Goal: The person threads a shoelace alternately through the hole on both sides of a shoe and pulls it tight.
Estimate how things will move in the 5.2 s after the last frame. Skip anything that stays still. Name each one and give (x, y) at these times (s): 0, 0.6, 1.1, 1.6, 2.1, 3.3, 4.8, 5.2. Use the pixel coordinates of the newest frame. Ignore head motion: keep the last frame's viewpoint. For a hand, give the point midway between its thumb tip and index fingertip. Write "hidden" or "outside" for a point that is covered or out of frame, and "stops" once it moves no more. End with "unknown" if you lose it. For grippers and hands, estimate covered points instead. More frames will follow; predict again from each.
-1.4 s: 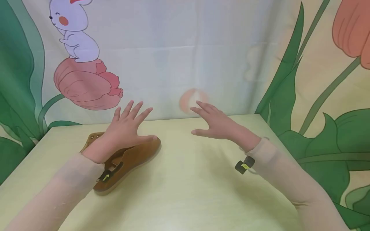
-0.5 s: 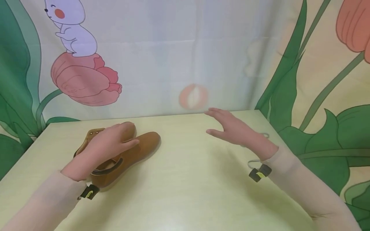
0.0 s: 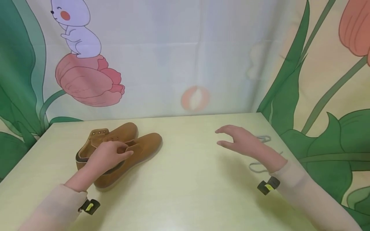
brown leather shoe: (132, 157) (133, 157) (145, 157) (160, 155) (168, 154) (175, 154) stops
light grey shoelace: (257, 169) (257, 169) (257, 169) (257, 169) (257, 169) (268, 169) (219, 167) (214, 167)
left hand: (133, 150) (132, 153) (142, 152) (154, 152) (160, 152) (166, 152) (171, 146) (169, 147)
right hand: (210, 135) (216, 144) (222, 146) (234, 147) (251, 147) (268, 149) (192, 141) (183, 146)

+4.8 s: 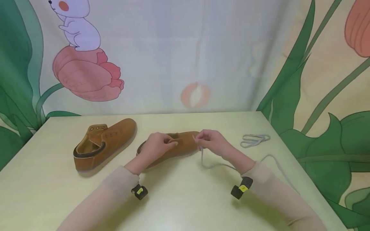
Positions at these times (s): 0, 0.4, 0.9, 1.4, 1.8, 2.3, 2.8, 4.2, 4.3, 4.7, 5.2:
light grey shoelace: (221, 165) (214, 165) (212, 163) (209, 163) (199, 169) (209, 167) (199, 163) (192, 142) (192, 141) (195, 145) (194, 144)
left hand: (171, 143) (168, 143) (173, 142) (175, 145) (175, 147) (174, 149) (173, 148) (171, 149) (172, 148) (166, 133) (166, 133)
right hand: (191, 138) (182, 143) (180, 143) (179, 144) (178, 143) (181, 138) (189, 126) (238, 99) (237, 99) (212, 108) (187, 125)

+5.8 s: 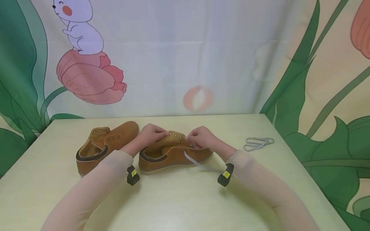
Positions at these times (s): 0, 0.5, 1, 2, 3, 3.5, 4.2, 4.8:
light grey shoelace: (189, 157) (188, 157) (188, 155) (187, 151) (185, 147) (185, 147) (186, 152) (186, 152)
left hand: (166, 133) (166, 133) (166, 133) (166, 133) (166, 135) (168, 144) (173, 148) (172, 151)
right hand: (183, 139) (179, 135) (176, 133) (205, 96) (221, 97) (215, 99) (201, 133) (203, 133)

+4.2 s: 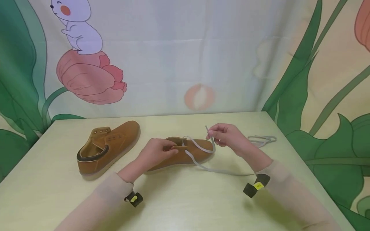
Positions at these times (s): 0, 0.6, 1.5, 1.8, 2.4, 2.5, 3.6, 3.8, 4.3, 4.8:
left hand: (174, 147) (173, 150) (173, 151) (173, 150) (175, 143) (174, 142) (172, 136) stops
right hand: (202, 132) (204, 132) (217, 142) (234, 159) (234, 148) (233, 143) (191, 116) (186, 120) (178, 130) (176, 133)

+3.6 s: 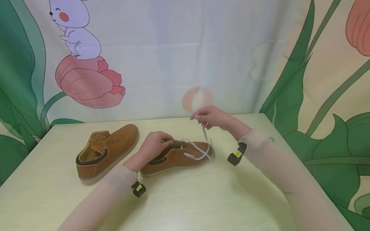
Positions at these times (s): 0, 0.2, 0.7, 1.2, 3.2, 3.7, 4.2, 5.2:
light grey shoelace: (186, 153) (186, 153) (186, 153) (186, 153) (183, 146) stops
left hand: (171, 139) (170, 138) (170, 139) (170, 138) (167, 136) (163, 137) (170, 146) (174, 149)
right hand: (189, 119) (184, 123) (177, 133) (175, 136) (151, 119) (187, 136) (211, 147) (210, 143)

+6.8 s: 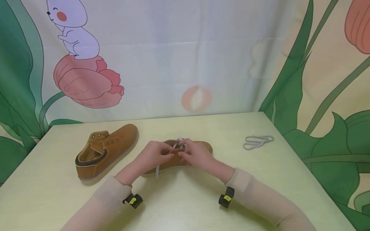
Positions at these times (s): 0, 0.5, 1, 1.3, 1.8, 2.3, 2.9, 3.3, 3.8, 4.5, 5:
brown leather shoe: (176, 159) (176, 160) (176, 159) (176, 159) (175, 158) (175, 157) (175, 157) (175, 159) (172, 158) (175, 151) (176, 158)
light grey shoelace: (180, 142) (181, 151) (183, 147) (182, 146) (181, 145) (182, 144) (182, 145) (178, 146) (179, 142) (182, 145) (183, 147)
left hand: (171, 151) (170, 152) (171, 153) (171, 152) (164, 138) (167, 138) (167, 139) (168, 138) (167, 139) (166, 136) (168, 147)
right hand: (176, 148) (174, 145) (171, 107) (167, 102) (168, 111) (177, 115) (178, 134) (178, 146) (175, 156) (157, 166) (173, 137)

